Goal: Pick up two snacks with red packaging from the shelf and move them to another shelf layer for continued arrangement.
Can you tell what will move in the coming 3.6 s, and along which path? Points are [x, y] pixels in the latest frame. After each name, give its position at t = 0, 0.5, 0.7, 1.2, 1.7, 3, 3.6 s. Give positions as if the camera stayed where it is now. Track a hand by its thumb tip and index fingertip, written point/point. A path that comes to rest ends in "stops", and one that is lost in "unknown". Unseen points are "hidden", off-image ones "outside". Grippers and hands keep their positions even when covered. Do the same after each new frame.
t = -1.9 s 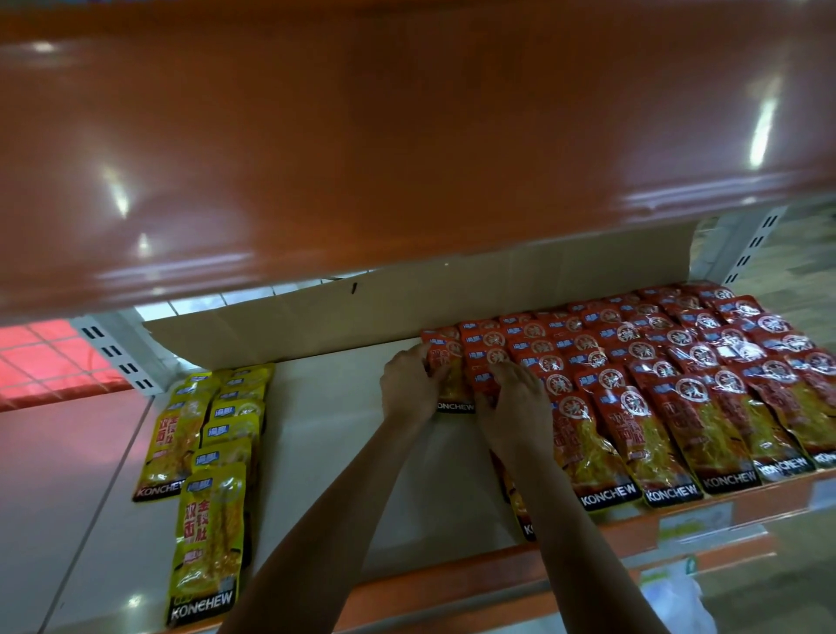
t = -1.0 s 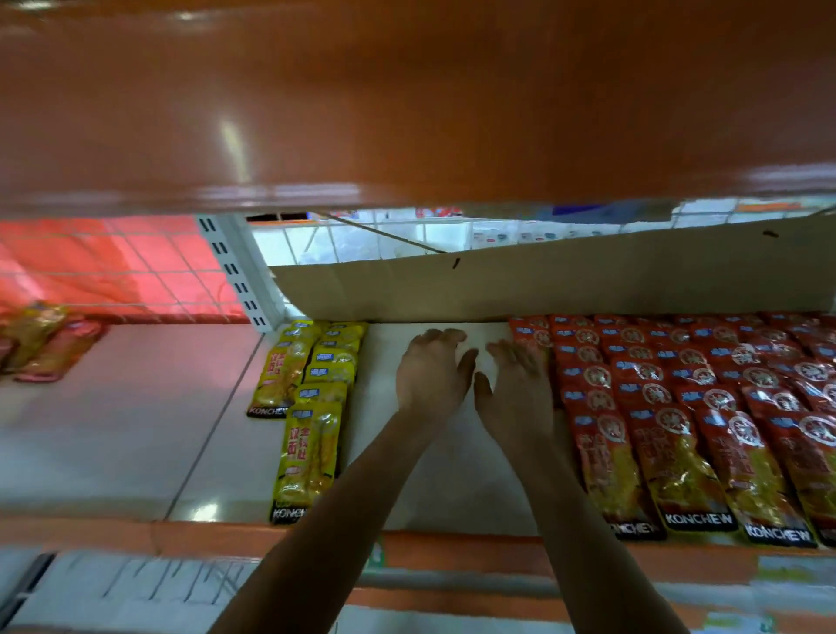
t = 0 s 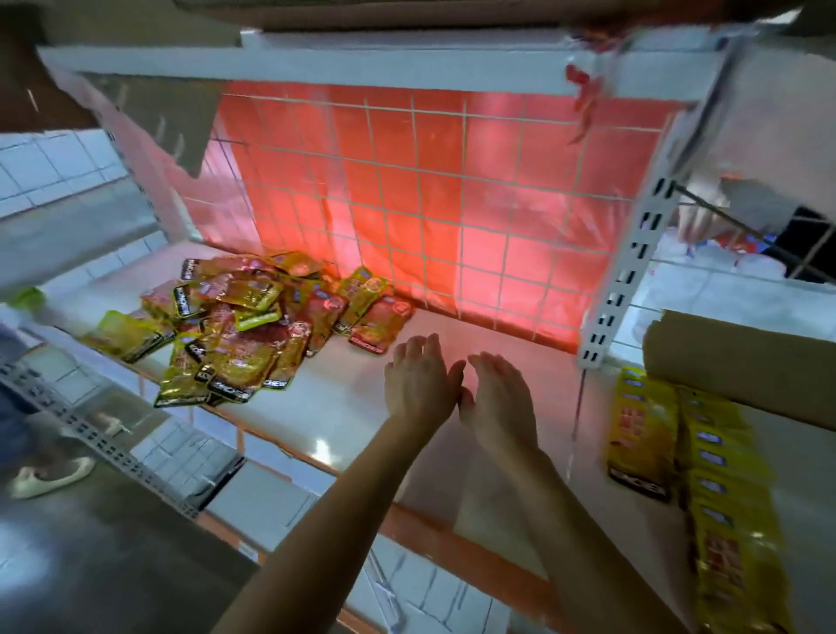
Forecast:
yellow snack packet: [364, 302] [364, 302] [365, 287] [393, 295] [458, 326] [636, 460] [638, 459]
red snack packet: [381, 323] [381, 323] [381, 316] [408, 339] [492, 354] [770, 465] outside
left hand: [458, 355]/[432, 334] [354, 301]/[347, 292] [358, 296]/[342, 284] [383, 311]/[374, 288] [461, 317]/[447, 314] [614, 429]/[607, 427] outside/[815, 439]
right hand: [461, 384]/[469, 357] [377, 338]/[376, 309] [364, 326]/[375, 310] [395, 333]/[428, 311] [492, 337]/[517, 323] [812, 457]/[833, 436] outside

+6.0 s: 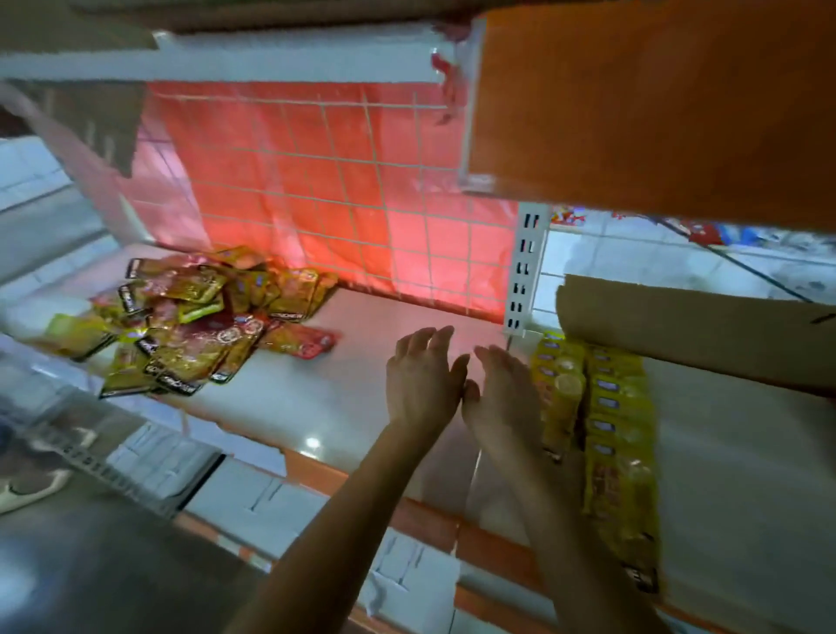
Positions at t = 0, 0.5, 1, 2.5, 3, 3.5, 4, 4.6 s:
red snack packet: [298, 340] [298, 340] [278, 336] [633, 392] outside outside outside outside
red snack packet: [197, 357] [197, 357] [205, 340] [578, 355] [763, 432] outside outside outside
right hand: [474, 379]/[480, 347] [327, 356]/[331, 343] [282, 344]/[314, 332] [650, 344]/[647, 344] outside outside outside outside

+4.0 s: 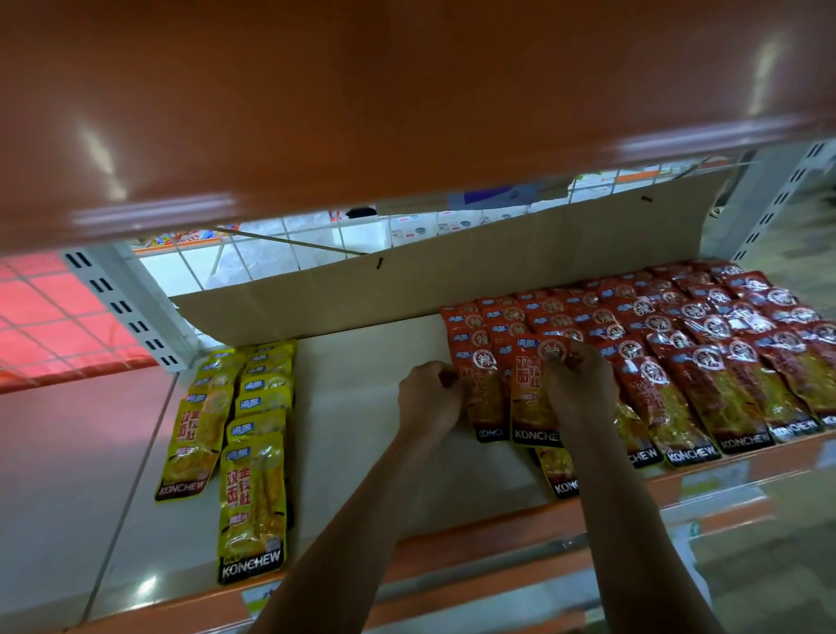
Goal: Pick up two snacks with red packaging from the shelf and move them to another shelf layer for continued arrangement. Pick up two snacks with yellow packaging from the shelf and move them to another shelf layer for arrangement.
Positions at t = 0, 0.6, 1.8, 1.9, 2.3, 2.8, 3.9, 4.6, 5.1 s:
red snack packet: [537, 390] [499, 398] [481, 428] stops
red snack packet: [485, 391] [469, 365] hidden hidden hidden hidden hidden hidden hidden
left hand: [466, 371]/[461, 372] [484, 368]/[465, 342] [458, 383]/[434, 365] [439, 381]/[426, 363] [294, 392]/[296, 364] [30, 448]/[21, 417] outside outside outside
right hand: [551, 346]/[560, 340] [503, 356]/[510, 330] [483, 376]/[481, 346] [460, 377]/[459, 350] [314, 396]/[311, 364] [56, 465]/[58, 432] outside outside outside

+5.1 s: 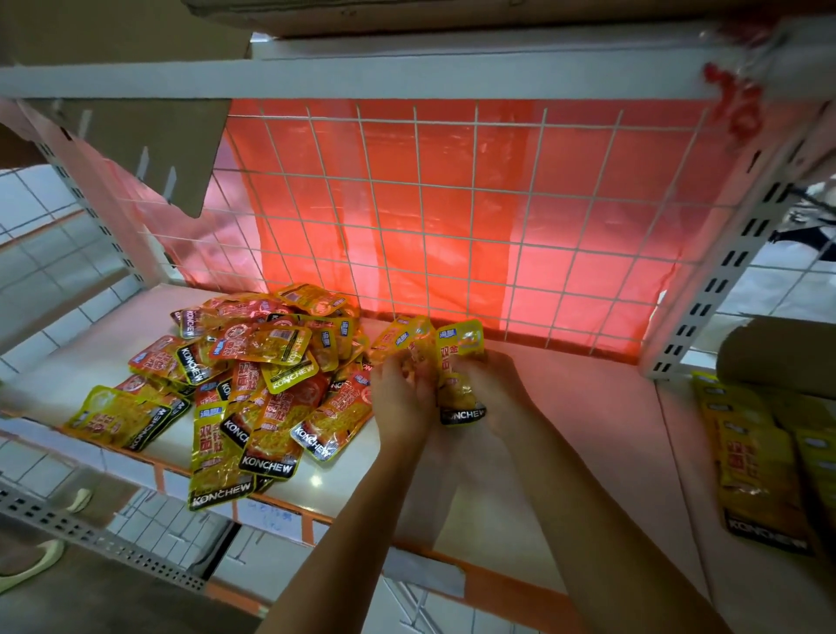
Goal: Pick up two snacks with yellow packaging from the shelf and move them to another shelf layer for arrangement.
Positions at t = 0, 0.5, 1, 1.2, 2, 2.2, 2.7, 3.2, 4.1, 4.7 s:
yellow snack packet: [460, 371] [624, 415] outside outside outside outside outside [798, 530] [799, 568] [805, 571]
yellow snack packet: [418, 350] [563, 380] [733, 486] [762, 507] [776, 519] [774, 519] [777, 525] hidden hidden hidden
left hand: [423, 362]/[407, 355] [562, 381]/[553, 374] [701, 467]/[707, 473] [732, 483]/[726, 478] [751, 485]/[738, 473] [749, 485]/[730, 470] [762, 498]/[733, 485] [787, 495]/[754, 459] [791, 520]/[731, 479] [782, 448]/[797, 449]
right hand: [447, 365]/[443, 362] [610, 394]/[621, 398] outside outside outside outside outside outside outside outside/[835, 453]

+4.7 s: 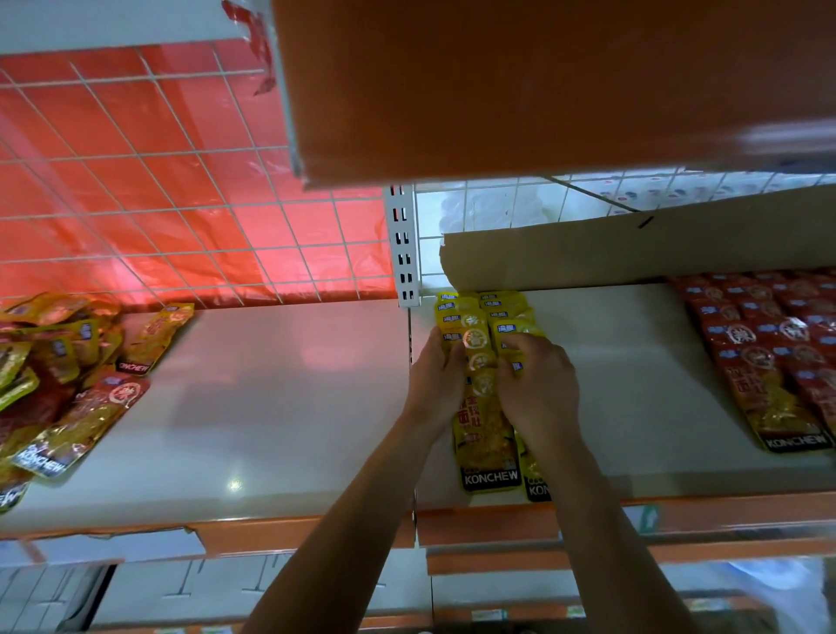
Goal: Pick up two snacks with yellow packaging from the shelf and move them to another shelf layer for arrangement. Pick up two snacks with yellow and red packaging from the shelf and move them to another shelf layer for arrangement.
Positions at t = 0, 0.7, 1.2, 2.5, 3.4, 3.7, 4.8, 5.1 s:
red snack packet: [82, 424] [82, 424] [91, 411] [164, 382] [536, 369] [592, 390] [582, 365] [599, 364]
yellow snack packet: [155, 337] [155, 337] [155, 337] [211, 351] [448, 402] [438, 400] [419, 337] [416, 337]
left hand: [461, 340]/[474, 337] [274, 360]/[258, 333] [107, 400]/[96, 391] [158, 360]/[163, 361] [430, 412]/[427, 403] [413, 410]/[415, 397] [413, 335]/[405, 335] [450, 320]/[441, 300]
right hand: [503, 357]/[501, 333] [282, 367]/[286, 336] [159, 371]/[166, 350] [217, 370]/[203, 355] [549, 343]/[552, 333] [595, 365]/[596, 354] [587, 332]/[593, 324] [599, 337]/[606, 322]

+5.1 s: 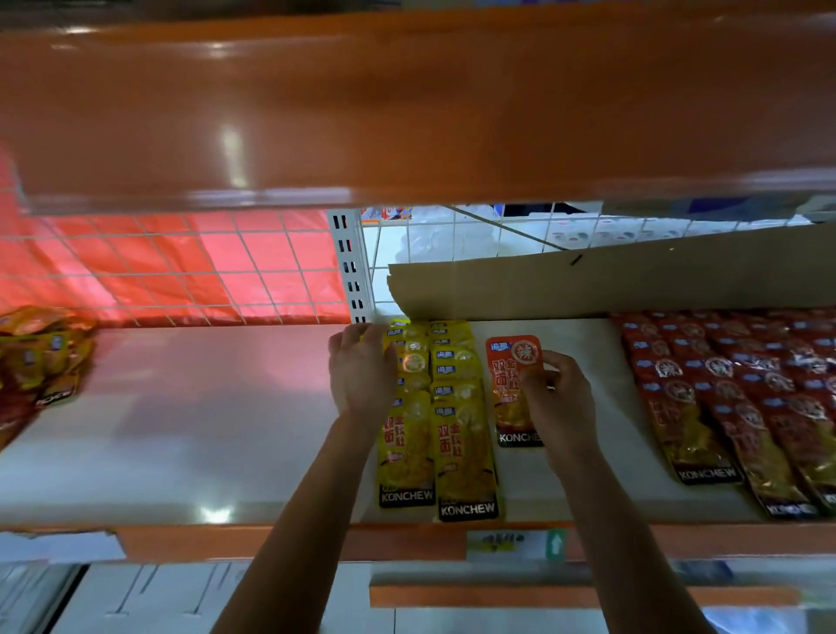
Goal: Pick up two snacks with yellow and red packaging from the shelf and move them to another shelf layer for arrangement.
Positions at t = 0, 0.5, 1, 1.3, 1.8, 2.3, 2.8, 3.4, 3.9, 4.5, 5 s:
red snack packet: [516, 390] [636, 399] [716, 459] [728, 461] [715, 460] [715, 460] hidden hidden hidden hidden hidden
red snack packet: outside outside outside outside outside outside outside outside outside [65, 333] [218, 333]
red snack packet with yellow edge: outside outside outside outside outside outside outside outside outside [82, 333] [258, 349]
left hand: [388, 344]/[383, 326] [610, 391]/[597, 350] [684, 448]/[655, 410] [697, 446]/[656, 411] [634, 417]/[605, 394] [401, 401]/[386, 369] [164, 392]/[140, 369] outside outside [73, 343]/[95, 329] [228, 325]/[240, 321]
right hand: [524, 365]/[533, 352] [637, 376]/[630, 357] [745, 407]/[732, 377] [741, 411]/[730, 387] [675, 421]/[659, 391] [425, 412]/[418, 381] [179, 406]/[182, 374] outside/[19, 391] outside [95, 378]/[88, 324] [263, 337]/[256, 329]

